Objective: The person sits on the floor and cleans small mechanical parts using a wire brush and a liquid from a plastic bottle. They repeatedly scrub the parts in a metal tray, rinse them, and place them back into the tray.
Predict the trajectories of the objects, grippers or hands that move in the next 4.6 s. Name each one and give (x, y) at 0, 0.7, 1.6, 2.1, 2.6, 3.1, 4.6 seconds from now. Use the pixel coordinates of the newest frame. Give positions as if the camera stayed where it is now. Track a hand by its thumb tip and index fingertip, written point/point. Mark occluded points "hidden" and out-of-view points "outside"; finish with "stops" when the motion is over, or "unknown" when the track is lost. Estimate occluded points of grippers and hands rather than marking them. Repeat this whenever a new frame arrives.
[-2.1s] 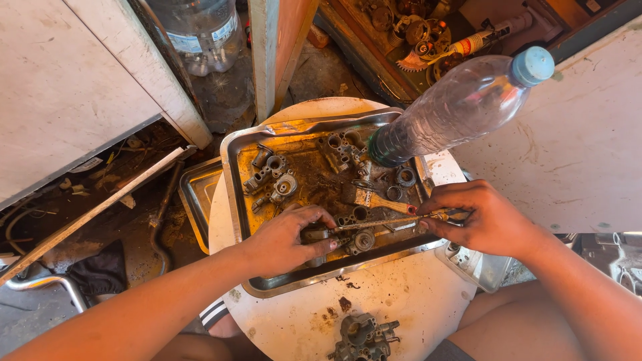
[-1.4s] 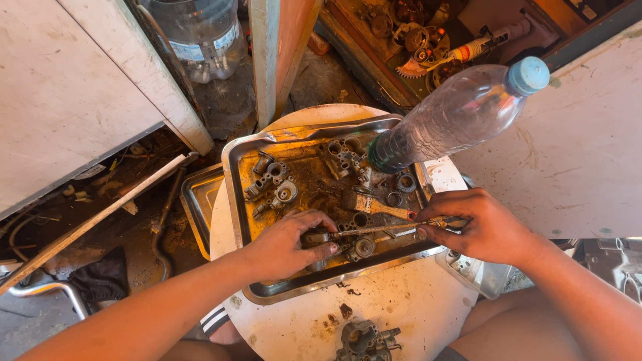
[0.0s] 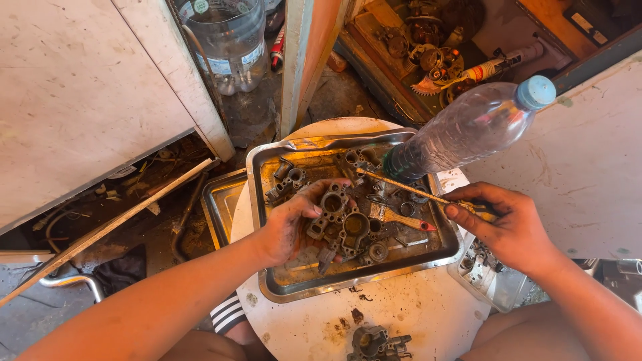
screwdriver with orange and black handle: (431, 197) (430, 197) (433, 198) (419, 201) (391, 221) (387, 217) (460, 222)
grey metal carburetor body: (339, 223) (344, 213) (350, 227) (343, 220) (339, 246) (336, 242) (338, 208)
dark metal carburetor body: (374, 233) (374, 233) (374, 233) (374, 233) (374, 233) (374, 233) (397, 232)
left hand: (316, 212)/(349, 184) (326, 219)/(345, 164) (345, 257)/(362, 205) (331, 258)/(339, 188) (314, 275)/(329, 220) (322, 267)/(330, 217) (402, 245)/(411, 229)
right hand: (452, 210)/(450, 201) (448, 210)/(447, 201) (450, 212)/(447, 202) (439, 228)/(434, 211) (382, 267)/(408, 247) (388, 262)/(400, 233) (450, 228)/(463, 207)

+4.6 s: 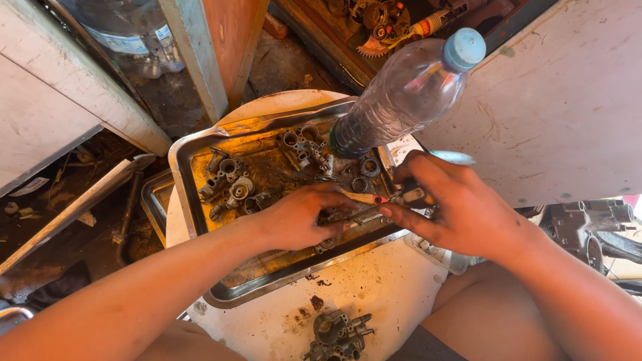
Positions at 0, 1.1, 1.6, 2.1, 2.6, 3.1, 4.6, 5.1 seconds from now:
screwdriver with orange and black handle: (396, 202) (381, 201) (380, 200) (378, 198) (378, 198) (378, 199) (378, 191) (423, 191)
left hand: (346, 229)/(357, 209) (343, 228)/(348, 220) (345, 229)/(350, 225) (342, 224)/(355, 222) (349, 230)/(343, 224) (351, 232)/(341, 223) (341, 221)/(354, 225) (348, 228)/(345, 220)
right hand: (386, 209)/(399, 184) (385, 220)/(386, 165) (385, 215)/(394, 190) (395, 218)/(397, 199) (376, 212)/(388, 186) (402, 211)/(395, 201) (391, 212)/(389, 189) (387, 185)/(410, 161)

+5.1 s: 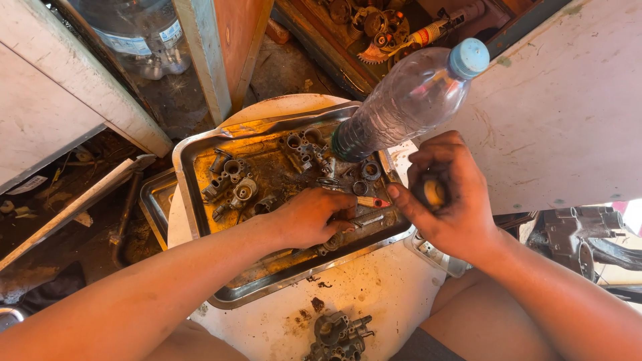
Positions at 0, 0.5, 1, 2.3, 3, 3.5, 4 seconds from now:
screwdriver with orange and black handle: (429, 192) (417, 200) (463, 198) hidden hidden hidden hidden
grey metal carburetor body: (264, 206) (264, 206) (264, 206) (264, 206) (264, 206) (264, 206) (266, 223)
dark metal carburetor body: (329, 233) (328, 232) (321, 241) (340, 230) (366, 226) (348, 227) (348, 227)
carburetor float bowl cover: (334, 241) (334, 241) (333, 242) (379, 218) (413, 206) (405, 213) (393, 218)
left hand: (352, 229)/(348, 221) (336, 226)/(351, 229) (341, 232)/(348, 228) (331, 268)/(319, 204) (363, 248)/(350, 201) (259, 186)/(251, 200) (282, 250)/(257, 190)
right hand: (394, 186)/(417, 163) (386, 209)/(394, 193) (434, 198)/(455, 187) (372, 236)/(361, 209) (402, 222)/(399, 199) (391, 232)/(388, 206) (381, 238)/(379, 211)

